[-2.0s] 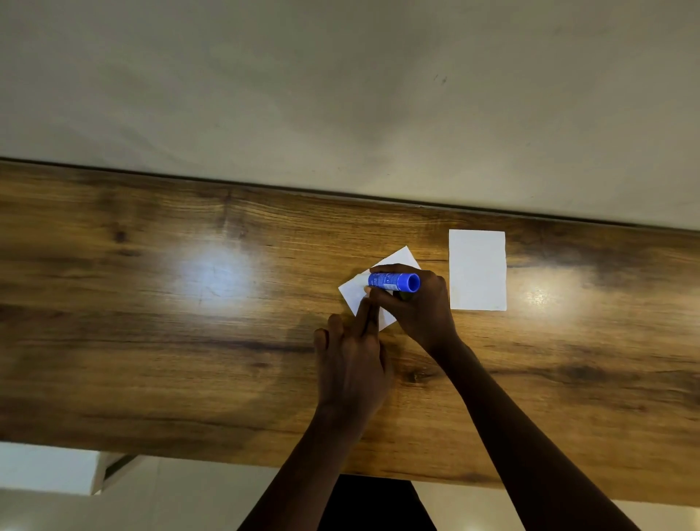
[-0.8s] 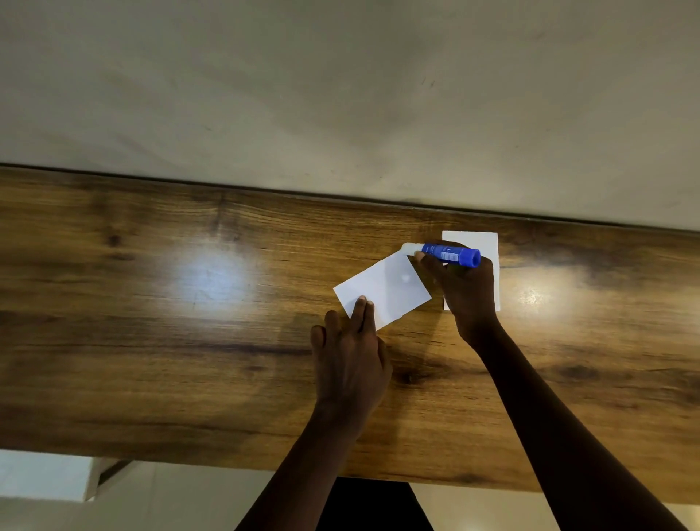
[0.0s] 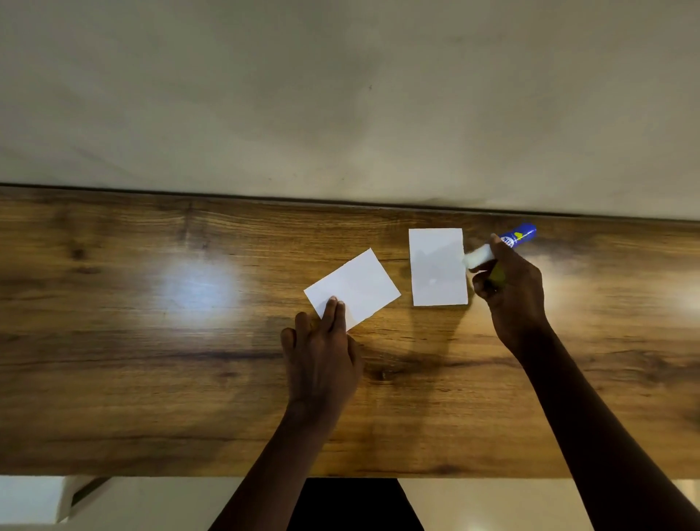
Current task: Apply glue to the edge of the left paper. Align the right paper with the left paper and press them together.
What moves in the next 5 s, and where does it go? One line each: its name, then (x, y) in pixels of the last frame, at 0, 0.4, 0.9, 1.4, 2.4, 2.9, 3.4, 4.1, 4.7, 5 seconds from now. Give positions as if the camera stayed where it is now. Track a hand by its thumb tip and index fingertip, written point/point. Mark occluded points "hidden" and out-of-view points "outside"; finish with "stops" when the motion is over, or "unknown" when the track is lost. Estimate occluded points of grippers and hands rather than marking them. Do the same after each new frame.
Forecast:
blue glue stick: (502, 246) (521, 242) (526, 235) stops
yellow glue cap: (497, 276) (529, 264) hidden hidden (530, 263) stops
white paper piece: (352, 290) (352, 290) (352, 290) (352, 290) (352, 290) (352, 290) (353, 289) (359, 300) (361, 304) (350, 287)
white paper piece: (439, 267) (439, 267) (439, 267) (439, 267) (439, 267) (439, 267) (439, 267) (442, 267) (426, 277) (395, 324)
left hand: (346, 348)/(330, 316) (343, 349)/(330, 316) (344, 348)/(331, 316) (343, 346)/(330, 314) (341, 351)/(331, 314) (341, 346)/(334, 315) (343, 324)/(336, 304) (341, 316)/(339, 300) (350, 309)/(338, 289) (364, 315)/(350, 296)
right hand: (497, 236)/(487, 249) (531, 232)/(518, 246) (535, 226)/(517, 240) (524, 260)/(533, 269) (509, 271)/(527, 255) (520, 286)/(556, 259) (437, 261)/(470, 248) (431, 265)/(469, 252) (433, 267)/(439, 239) (390, 311)/(375, 284)

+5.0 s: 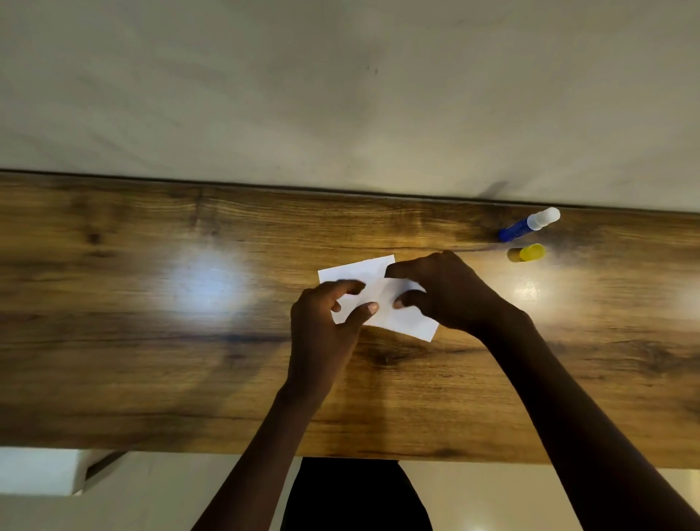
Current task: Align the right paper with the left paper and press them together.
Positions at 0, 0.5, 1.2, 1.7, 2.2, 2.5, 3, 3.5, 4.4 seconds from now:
white paper piece: (358, 275) (358, 275) (358, 275) (358, 275) (326, 292) (321, 293) hidden hidden hidden
white paper piece: (398, 308) (368, 313) (362, 291) (368, 292) (375, 288) (368, 285) (360, 286) stops
left hand: (368, 298)/(354, 281) (342, 325)/(336, 316) (328, 296)/(320, 296) (334, 296)/(328, 297) (319, 283)/(312, 278) (317, 283)/(311, 277) (309, 283)/(310, 275) (321, 283)/(313, 276) (321, 284)/(315, 278)
right hand: (393, 296)/(379, 270) (398, 305)/(401, 295) (389, 287)/(397, 281) (399, 287)/(401, 288) (404, 280)/(404, 276) (397, 275)/(400, 271) (389, 275)/(393, 270) (390, 277)/(395, 274) (390, 277)/(399, 282)

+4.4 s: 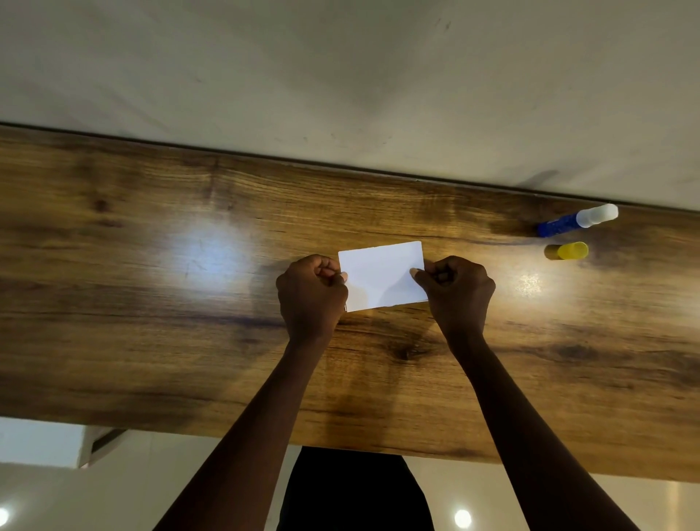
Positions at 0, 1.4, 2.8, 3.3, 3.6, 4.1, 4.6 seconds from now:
white paper piece: (383, 276) (382, 281) (392, 297) stops
left hand: (343, 270)/(336, 263) (337, 276)/(340, 254) (373, 301)/(377, 263) (372, 304)/(373, 269) (378, 293)/(376, 256) (379, 293)/(377, 258) (375, 310)/(374, 261)
right hand: (417, 267)/(426, 273) (398, 280)/(405, 241) (412, 292)/(395, 250) (430, 292)/(434, 263) (415, 330)/(427, 299) (399, 357)/(406, 339) (422, 341)/(424, 334)

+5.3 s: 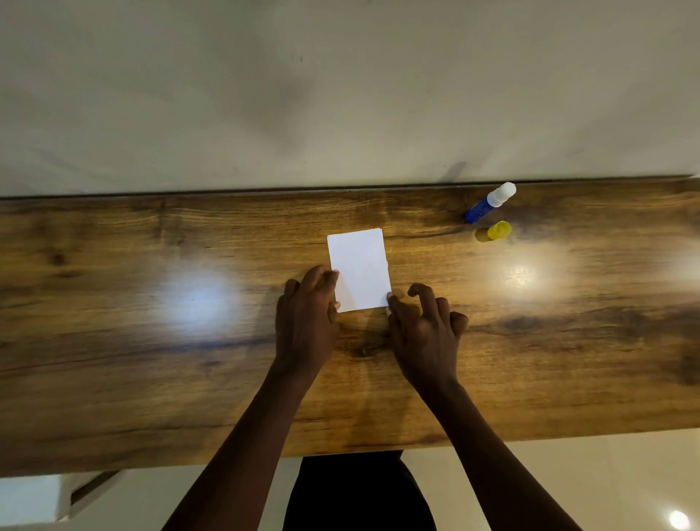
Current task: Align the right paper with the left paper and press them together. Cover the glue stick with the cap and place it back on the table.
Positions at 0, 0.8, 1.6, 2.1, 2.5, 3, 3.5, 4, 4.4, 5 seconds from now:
blue glue stick: (489, 203) (489, 203) (489, 203) (489, 203) (489, 203) (489, 203) (495, 191) (603, 113) hidden hidden
yellow glue cap: (499, 230) (499, 230) (499, 230) (499, 230) (499, 230) (499, 232) (519, 229) (656, 154) hidden hidden
white paper piece: (359, 269) (377, 260) (377, 260) (377, 260) (377, 260) (377, 260) (377, 260) (377, 260) (377, 260) hidden
left hand: (331, 307)/(332, 272) (328, 295)/(331, 260) (364, 302)/(360, 263) (367, 297)/(360, 260) (381, 293)/(373, 256) (471, 229)/(449, 194) (499, 212)/(480, 199) (604, 160)/(626, 101) unknown
right hand: (392, 317)/(393, 297) (393, 308)/(392, 286) (407, 304)/(406, 291) (432, 292)/(434, 290) (488, 253)/(511, 243) (487, 237)/(498, 222) (506, 232)/(517, 220) (634, 167)/(612, 140) unknown

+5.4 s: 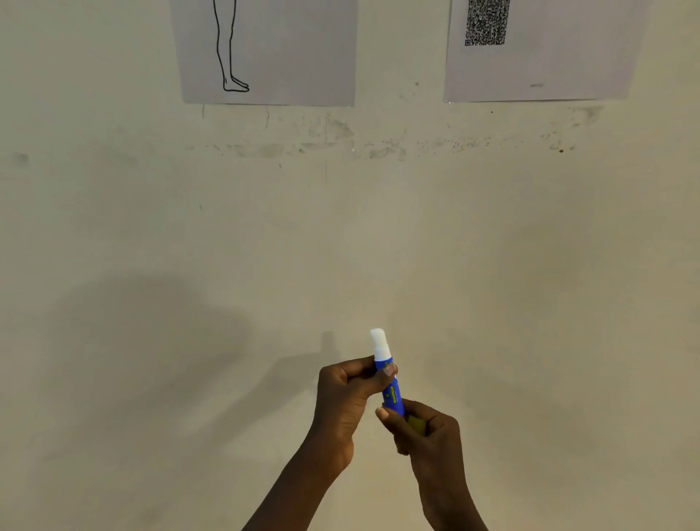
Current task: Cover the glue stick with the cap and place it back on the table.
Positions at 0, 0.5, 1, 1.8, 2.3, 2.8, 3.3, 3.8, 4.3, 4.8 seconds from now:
blue glue stick: (386, 372) (391, 368) (376, 366) (371, 334) (374, 301) (368, 281) (372, 284) (382, 296) (358, 276) (357, 278)
yellow glue cap: (416, 425) (404, 437) (414, 426) (403, 390) (385, 358) (390, 351) (394, 344) (410, 346) (375, 340) hidden
left hand: (392, 365)/(394, 361) (389, 358)/(401, 353) (375, 355)/(383, 352) (371, 324)/(379, 322) (371, 292)/(382, 289) (367, 274)/(374, 277) (373, 275)/(373, 277) (394, 285)/(376, 283) (355, 264)/(356, 268) (361, 265)/(350, 260)
right hand: (374, 406)/(380, 414) (410, 384)/(377, 407) (376, 395)/(376, 404) (366, 354)/(365, 377) (377, 319)/(360, 333) (357, 302)/(357, 327) (384, 307)/(364, 324) (363, 328)/(387, 335) (359, 315)/(342, 317) (346, 305)/(345, 312)

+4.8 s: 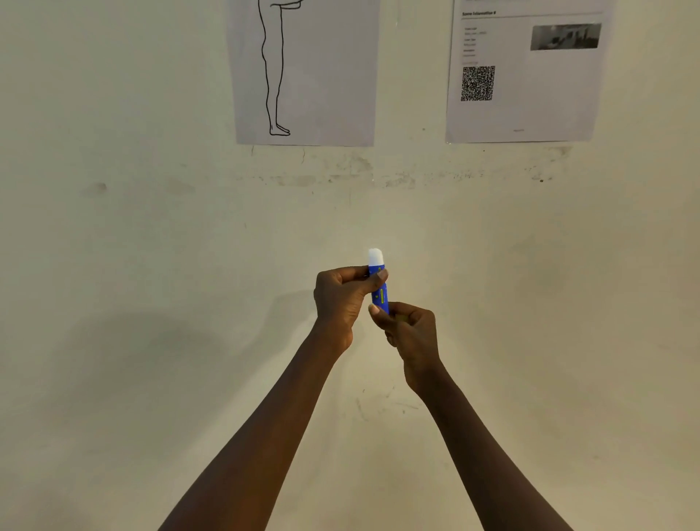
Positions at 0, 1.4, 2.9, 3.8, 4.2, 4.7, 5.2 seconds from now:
blue glue stick: (378, 282) (349, 298) (344, 309) (364, 299) (371, 320) (406, 396) outside
yellow glue cap: hidden (382, 258) (355, 282) (369, 290) (377, 285) (409, 372) outside
left hand: (383, 272)/(372, 269) (351, 284)/(349, 282) (357, 287)/(344, 283) (373, 292)/(359, 289) (377, 301)/(368, 295) (382, 397)/(364, 377) outside/(334, 523)
right hand: (370, 304)/(369, 311) (376, 262)/(377, 245) (360, 281)/(350, 271) (360, 273)/(373, 288) (364, 286)/(378, 287) (396, 378)/(411, 377) outside

